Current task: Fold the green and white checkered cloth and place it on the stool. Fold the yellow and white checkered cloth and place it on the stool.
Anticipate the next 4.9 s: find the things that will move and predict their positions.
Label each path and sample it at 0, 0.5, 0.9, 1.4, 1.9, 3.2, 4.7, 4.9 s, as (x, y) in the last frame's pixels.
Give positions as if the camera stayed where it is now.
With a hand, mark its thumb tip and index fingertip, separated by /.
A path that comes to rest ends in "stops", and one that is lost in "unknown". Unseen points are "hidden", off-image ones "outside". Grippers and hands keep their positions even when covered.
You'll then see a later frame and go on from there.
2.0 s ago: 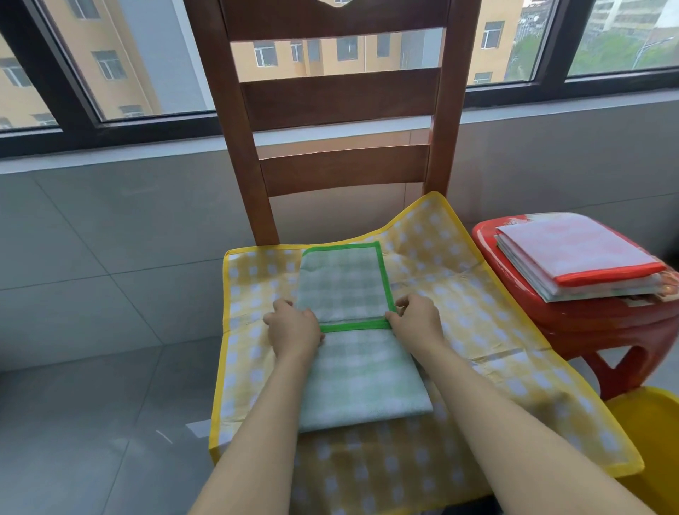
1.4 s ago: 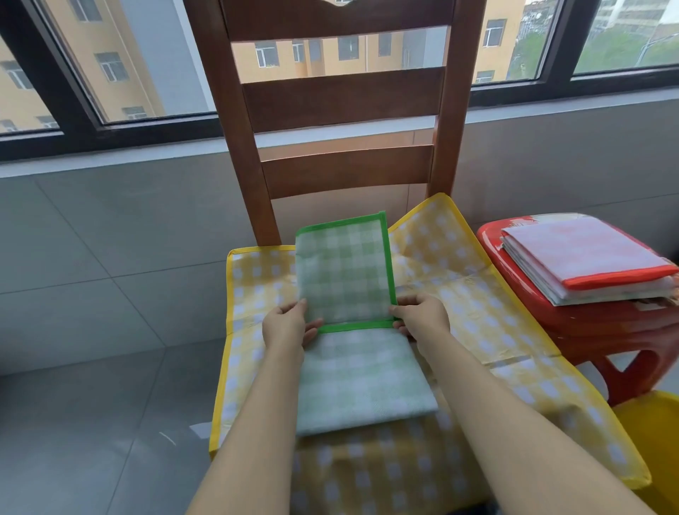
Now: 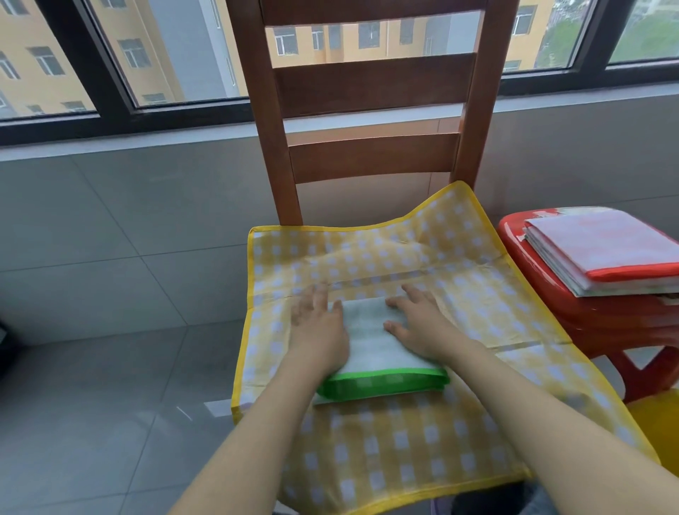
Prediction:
green and white checkered cloth: (377, 347) (375, 349) (371, 348) (373, 335) (397, 296) (589, 244) (613, 238) (613, 238)
yellow and white checkered cloth: (408, 345) (408, 345) (408, 345) (408, 345) (408, 345) (408, 345) (408, 345) (394, 336)
left hand: (346, 317)/(339, 290) (362, 339)/(346, 304) (327, 338)/(311, 319) (334, 316)/(324, 315) (346, 275)/(335, 268) (581, 259)/(545, 240) (396, 370)/(398, 366) (377, 381)/(366, 353)
right hand: (384, 319)/(389, 294) (388, 334)/(396, 299) (404, 326)/(425, 307) (413, 317)/(436, 309) (460, 273)/(463, 271) (640, 253)/(633, 239) (461, 354)/(450, 354) (431, 374)/(423, 379)

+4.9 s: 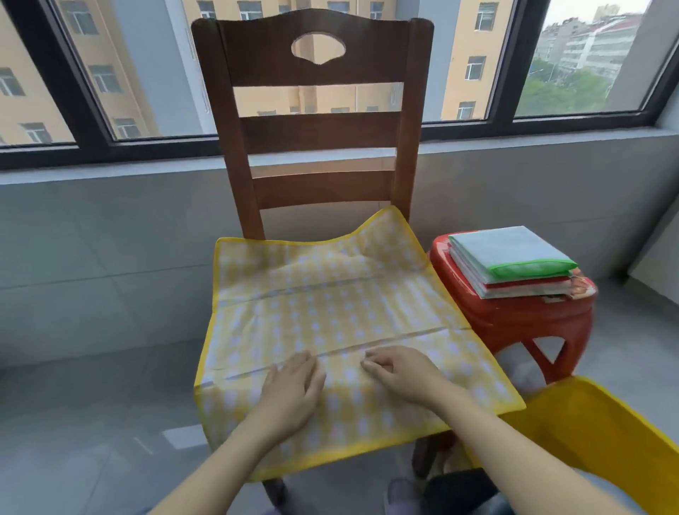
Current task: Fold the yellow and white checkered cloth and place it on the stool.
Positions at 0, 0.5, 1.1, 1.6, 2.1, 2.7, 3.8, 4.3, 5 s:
yellow and white checkered cloth: (339, 334) (329, 304) (327, 303) (329, 303) (327, 289) (352, 328) (348, 318) (347, 313) (349, 311)
left hand: (322, 370)/(316, 350) (331, 348)/(330, 344) (327, 398)/(333, 366) (330, 394)/(335, 368) (307, 328)/(299, 350) (316, 316)/(306, 332) (282, 303)/(280, 320) (253, 355)/(248, 331) (220, 334)/(225, 352)
right hand: (365, 361)/(361, 368) (343, 344)/(347, 313) (345, 396)/(336, 373) (341, 369)/(342, 368) (340, 350)/(342, 348) (359, 310)/(380, 326) (310, 313)/(317, 313) (315, 307)/(321, 309) (316, 307)/(322, 311)

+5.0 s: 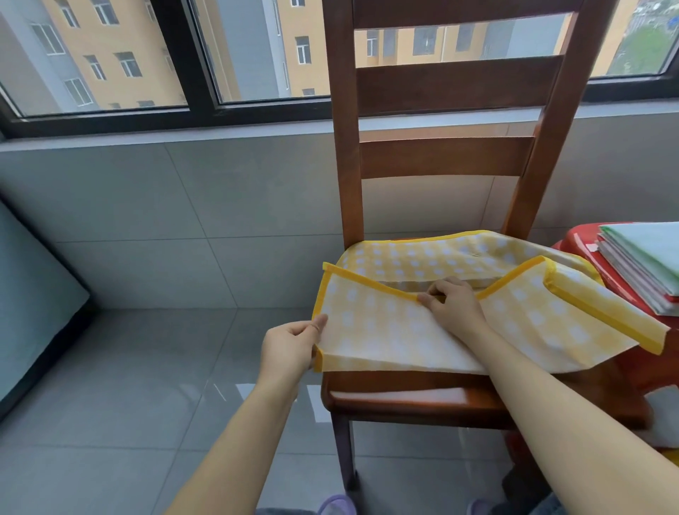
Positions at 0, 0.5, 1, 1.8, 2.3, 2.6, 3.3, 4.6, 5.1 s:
yellow and white checkered cloth: (467, 306) (470, 305) (467, 305) (466, 303) (472, 302) (475, 302) (467, 299) (434, 308) (438, 308)
left hand: (323, 313)/(328, 333) (305, 314)/(311, 340) (308, 311)/(306, 340) (310, 337)/(305, 353) (313, 335)/(303, 342) (322, 324)/(310, 304) (427, 342)/(418, 311) (473, 342)/(455, 306) (472, 341)/(455, 306)
right hand: (419, 295)/(426, 301) (422, 293)/(426, 299) (423, 292)/(430, 297) (422, 291)/(429, 297) (420, 287)/(431, 290) (419, 287)/(431, 289) (407, 294)/(404, 268) (587, 320)/(621, 328) (648, 320)/(641, 332)

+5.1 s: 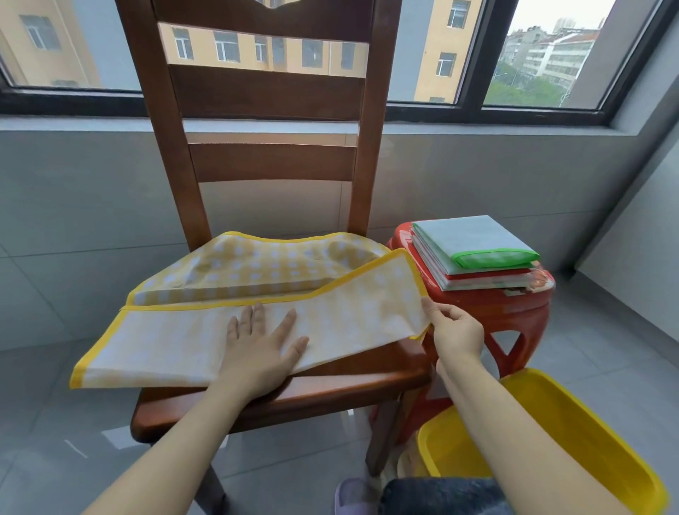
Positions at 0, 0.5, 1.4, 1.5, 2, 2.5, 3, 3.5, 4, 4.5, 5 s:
yellow and white checkered cloth: (271, 308) (273, 307) (260, 307) (259, 307) (258, 306) (260, 306) (262, 308) (270, 312) (294, 318) (295, 314) (302, 319)
left hand: (302, 335)/(292, 304) (301, 341)/(294, 305) (292, 339)/(283, 305) (292, 339)/(284, 304) (292, 338)/(284, 305) (291, 337)/(283, 305) (293, 340)/(286, 307) (303, 343)/(294, 309) (262, 354)/(251, 318) (234, 316)/(229, 310) (263, 249)/(256, 245)
right hand: (424, 295)/(424, 306) (428, 292)/(423, 298) (411, 313)/(421, 319) (411, 315)/(419, 319) (428, 311)/(424, 310) (433, 307)/(430, 308) (422, 316)/(433, 337) (399, 311)/(405, 291) (330, 341)/(325, 313) (281, 322)/(287, 310) (283, 326)/(292, 321)

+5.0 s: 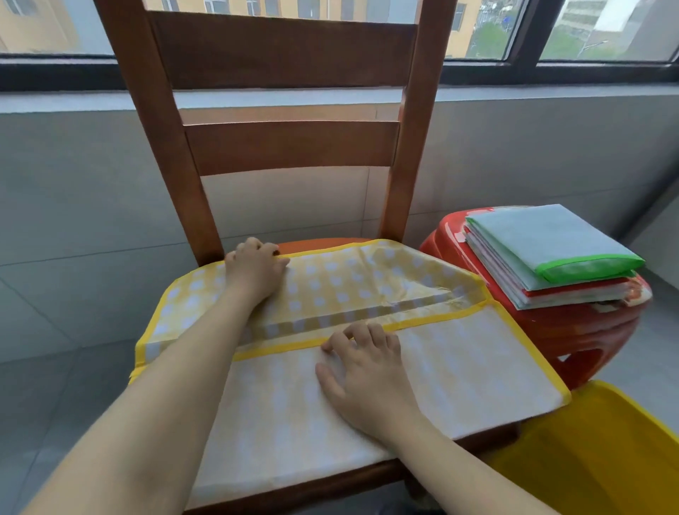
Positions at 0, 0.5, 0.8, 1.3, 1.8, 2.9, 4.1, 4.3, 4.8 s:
yellow and white checkered cloth: (339, 345) (336, 344) (335, 329) (347, 398) (345, 369) (313, 381) (388, 400) (377, 407) (361, 403)
left hand: (284, 255)/(274, 248) (288, 269)/(268, 262) (284, 222)/(267, 223) (320, 357)/(307, 354) (306, 420)/(302, 416) (324, 377)/(310, 332) (231, 372)/(202, 340) (191, 390)/(151, 347) (129, 346)/(157, 345)
right hand: (322, 365)/(331, 355) (321, 363)/(329, 354) (327, 369)/(330, 367) (387, 345)/(367, 316) (368, 406)/(348, 382) (398, 328)/(401, 297) (364, 357)/(341, 331) (300, 386)/(298, 348) (246, 483)/(253, 356)

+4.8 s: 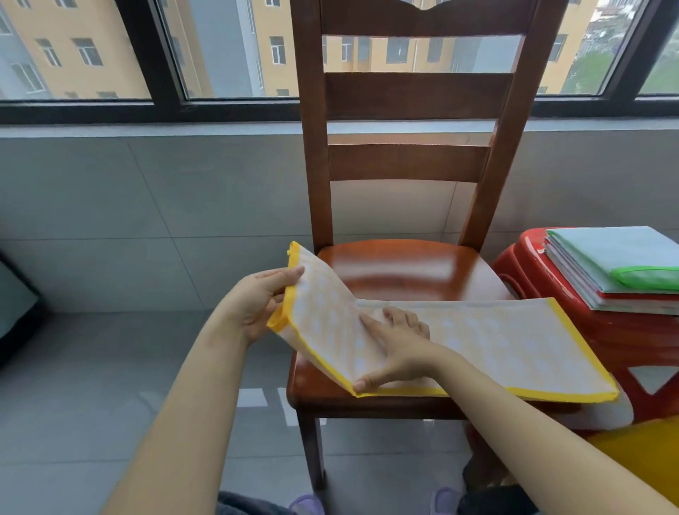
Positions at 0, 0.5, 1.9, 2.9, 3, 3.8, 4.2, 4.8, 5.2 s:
yellow and white checkered cloth: (446, 345) (459, 343) (422, 327) (420, 321) (419, 321) (416, 314) (420, 306) (429, 342) (430, 343)
left hand: (303, 273)/(312, 280) (401, 257)/(390, 264) (386, 325)/(373, 313) (398, 299)/(390, 280) (386, 291)/(383, 278) (365, 276)/(366, 281) (350, 264)/(369, 276) (385, 296)/(386, 297) (393, 310)/(389, 300)
right hand: (355, 385)/(361, 308) (457, 312)/(449, 312) (453, 323)/(425, 321) (454, 298)/(451, 276) (456, 296)/(450, 279) (453, 287)/(455, 288) (467, 267)/(458, 279) (459, 291)/(451, 288) (455, 307)/(448, 296)

